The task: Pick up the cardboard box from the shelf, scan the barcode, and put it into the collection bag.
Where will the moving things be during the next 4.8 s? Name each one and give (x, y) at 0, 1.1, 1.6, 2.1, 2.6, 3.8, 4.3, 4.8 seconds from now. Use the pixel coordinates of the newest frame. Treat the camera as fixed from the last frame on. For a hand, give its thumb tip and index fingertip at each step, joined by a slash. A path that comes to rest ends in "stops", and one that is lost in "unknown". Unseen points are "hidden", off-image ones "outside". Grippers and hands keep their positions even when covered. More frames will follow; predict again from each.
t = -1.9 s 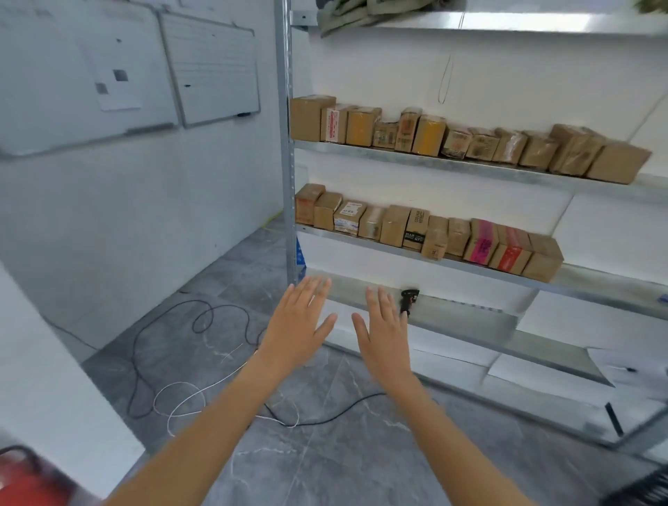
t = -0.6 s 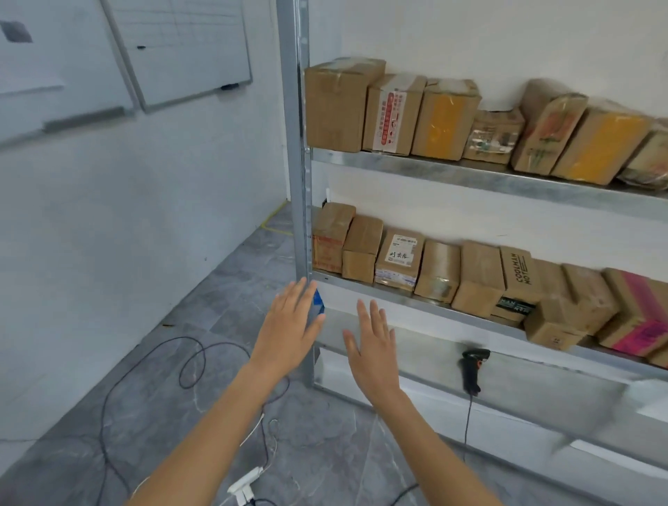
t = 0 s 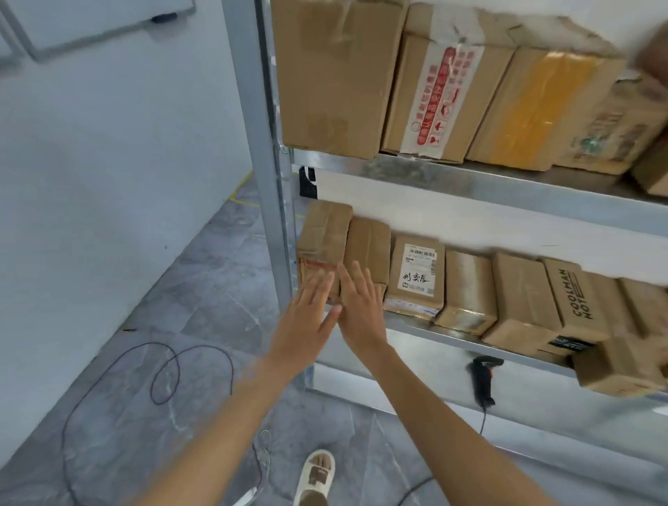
cardboard box with red tape and two labels: (323, 240) (330, 239) (327, 234) (351, 236) (372, 244) (513, 410) (531, 448) outside
left hand: (343, 302)/(328, 271) (331, 256)/(307, 243) (334, 255)/(309, 243) (351, 242)/(327, 230) (385, 260)/(361, 226) (559, 419)/(514, 368) (538, 448)/(508, 398) outside
right hand: (345, 298)/(345, 259) (352, 280)/(341, 249) (351, 252)/(348, 233) (354, 248)/(358, 242) (384, 255)/(380, 249) (547, 433)/(576, 402) (622, 470)/(616, 439) outside

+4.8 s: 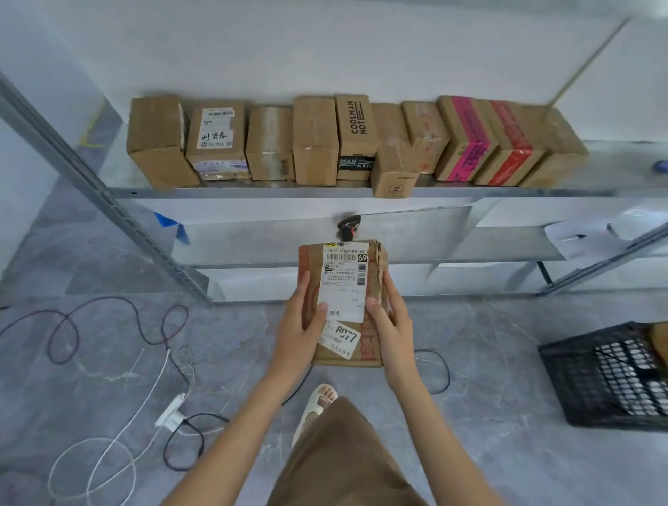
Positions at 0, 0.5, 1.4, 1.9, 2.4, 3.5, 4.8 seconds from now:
cardboard box with red tape and two labels: (342, 303) (427, 285) (384, 282) (427, 287) (459, 237) (442, 201) (492, 221)
black corded barcode scanner: (349, 226) (349, 226) (352, 230) (391, 252) (418, 207) (409, 169) (449, 179)
left hand: (326, 300)/(309, 270) (404, 270)/(395, 249) (353, 236)/(342, 215) (387, 267)/(397, 234) (420, 224)/(412, 175) (414, 186)/(411, 129) (445, 199)/(450, 141)
right hand: (365, 297)/(381, 269) (450, 280)/(459, 265) (397, 282)/(406, 276) (444, 287)/(455, 274) (476, 236)/(495, 214) (457, 199)/(479, 172) (507, 222)/(540, 197)

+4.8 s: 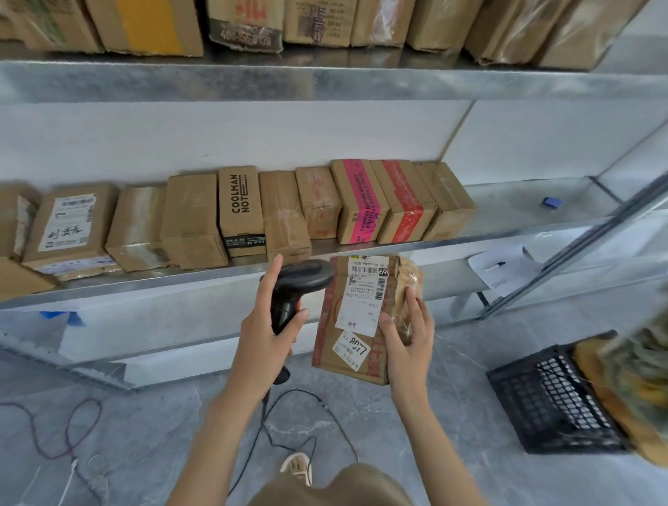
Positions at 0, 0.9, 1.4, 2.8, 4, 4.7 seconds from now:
cardboard box with red tape and two labels: (365, 316) outside outside outside outside hidden
black corded barcode scanner: (292, 295) outside outside outside outside (575, 330)
left hand: (306, 305)/(279, 260) outside outside outside outside (574, 333)/(571, 300)
right hand: (381, 316)/(407, 286) outside outside outside outside (531, 299)/(522, 251)

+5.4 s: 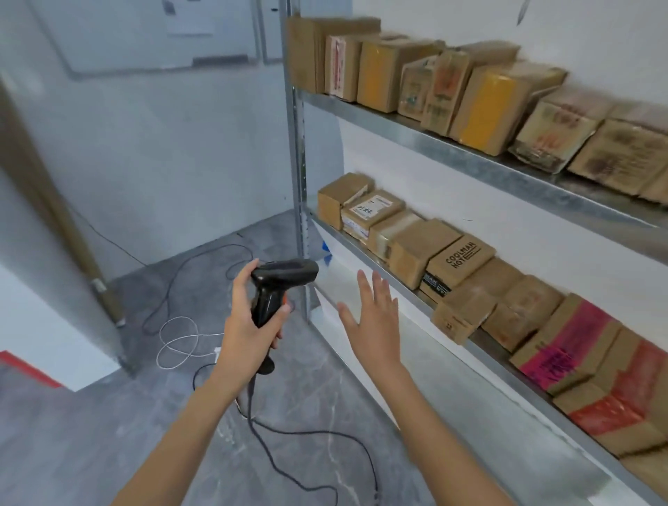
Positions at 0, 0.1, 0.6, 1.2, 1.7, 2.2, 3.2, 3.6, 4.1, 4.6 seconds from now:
cardboard box with A68 label: (342, 198) (342, 198) (342, 198) (342, 198) (342, 198) (339, 190) (334, 188) (340, 193) (334, 174) (336, 180)
black corded barcode scanner: (274, 292) (260, 279) (215, 222) (266, 172) (291, 162) (297, 169) (291, 164) (291, 169) (284, 150) (286, 149)
left hand: (286, 305)/(262, 259) (270, 292)/(247, 246) (222, 235)/(207, 195) (271, 183)/(261, 151) (295, 174)/(290, 148) (298, 178)/(296, 159) (293, 176)/(290, 151) (292, 179)/(291, 158) (288, 163)/(282, 138) (287, 160)/(286, 138)
right hand: (342, 299)/(362, 268) (329, 286)/(349, 257) (281, 252)/(307, 232) (306, 203)/(329, 190) (315, 190)/(338, 180) (323, 186)/(342, 181) (323, 183)/(344, 184) (324, 181)/(345, 177) (319, 173)/(344, 161) (320, 178)/(345, 166)

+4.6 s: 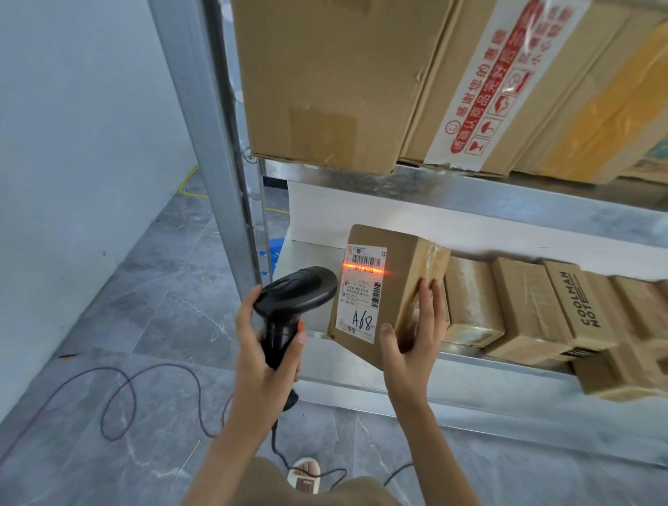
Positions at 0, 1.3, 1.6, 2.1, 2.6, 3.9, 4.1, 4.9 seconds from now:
cardboard box with A68 label: (388, 295) outside outside outside outside outside outside outside
black corded barcode scanner: (287, 313) (611, 438) outside hidden outside outside outside outside
left hand: (302, 334)/(269, 288) (601, 463)/(626, 419) outside unknown
right hand: (386, 323)/(424, 278) outside outside unknown

